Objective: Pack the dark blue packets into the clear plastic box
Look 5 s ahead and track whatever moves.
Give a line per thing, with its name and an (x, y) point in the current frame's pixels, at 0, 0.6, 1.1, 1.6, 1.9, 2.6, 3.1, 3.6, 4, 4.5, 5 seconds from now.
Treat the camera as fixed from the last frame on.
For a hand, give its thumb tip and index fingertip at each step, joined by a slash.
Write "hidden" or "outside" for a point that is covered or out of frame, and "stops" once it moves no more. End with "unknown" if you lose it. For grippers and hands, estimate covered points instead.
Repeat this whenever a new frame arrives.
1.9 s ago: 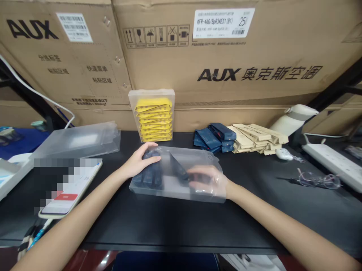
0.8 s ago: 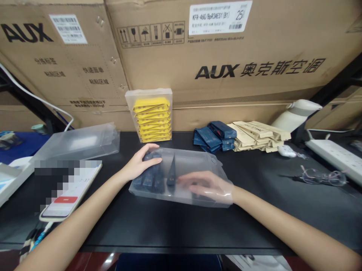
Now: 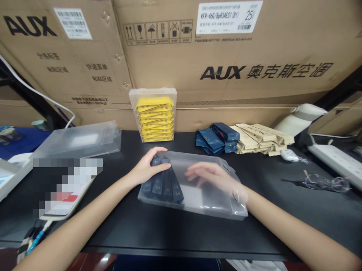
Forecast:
clear plastic box: (192, 184) (184, 172) (184, 172) (183, 170) (189, 174) (202, 192) (197, 187) (200, 191) (202, 195) stops
dark blue packet: (175, 185) (171, 173) (171, 174) (171, 172) (175, 178) (183, 181) (188, 179) (193, 178) (191, 182) (178, 186) (176, 186)
left hand: (169, 165)/(167, 152) (158, 154)/(160, 146) (162, 156)/(159, 146) (162, 156)/(158, 146) (167, 160)/(163, 148) (175, 168)/(173, 155) (173, 166)/(171, 153) (174, 172)/(173, 155) (176, 174)/(175, 158) (178, 177)/(177, 161) (178, 176)/(175, 157)
right hand: (195, 170)/(188, 171) (218, 148)/(217, 146) (218, 153)/(211, 151) (216, 167)/(210, 167) (208, 190)/(189, 166) (188, 210)/(180, 166) (203, 171)/(199, 164) (196, 183)/(189, 163) (199, 185)/(189, 169) (185, 183)/(187, 176) (185, 200)/(180, 184)

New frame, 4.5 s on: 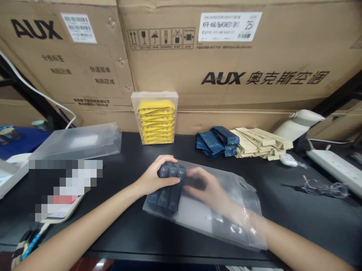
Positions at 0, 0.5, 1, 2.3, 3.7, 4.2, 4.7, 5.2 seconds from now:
clear plastic box: (204, 202) (202, 200) (172, 175) (171, 176) (173, 177) (174, 174) (171, 172) (171, 170)
dark blue packet: (178, 190) (176, 189) (152, 170) (152, 170) (155, 170) (156, 169) stops
dark blue packet: hidden hidden (208, 143) (208, 143) (207, 144) (233, 145) (224, 158) (219, 160)
left hand: (178, 180)/(177, 163) (178, 179)/(175, 160) (158, 161)/(153, 143) (158, 161)/(154, 144) (160, 160)/(155, 145) (160, 160)/(155, 144) (158, 158)/(153, 143) (158, 157)/(152, 143)
right hand: (185, 186)/(187, 179) (185, 204)/(180, 187) (215, 153)/(214, 155) (214, 156)/(213, 151) (210, 153)/(209, 156) (252, 140)/(256, 141) (230, 141)/(234, 142) (221, 147)/(223, 147)

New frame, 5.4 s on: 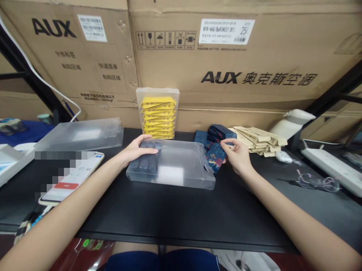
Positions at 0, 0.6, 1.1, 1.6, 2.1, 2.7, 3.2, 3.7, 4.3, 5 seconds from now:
clear plastic box: (171, 163) (172, 163) (173, 162) (177, 164) (183, 170) (197, 186) (196, 186) (174, 166) stops
dark blue packet: (154, 160) (155, 161) (157, 161) (160, 162) (163, 166) (171, 177) (170, 179) (155, 164) stops
dark blue packet: (215, 157) (199, 161) (191, 163) (186, 167) (183, 170) (179, 179) (179, 181) (163, 164) stops
left hand: (159, 150)/(153, 137) (159, 150)/(153, 137) (160, 150)/(154, 138) (162, 152)/(157, 140) (167, 156)/(161, 143) (177, 167)/(173, 148) (180, 168)/(181, 167) (161, 152)/(161, 150) (161, 150)/(160, 147) (160, 148)/(160, 146)
right hand: (219, 142)/(222, 143) (207, 155)/(213, 154) (205, 158)/(208, 158) (200, 159)/(201, 159) (194, 166)/(196, 166) (185, 186)/(181, 164) (186, 186)/(179, 163) (207, 155)/(204, 157) (208, 155)/(203, 147) (206, 156)/(201, 148)

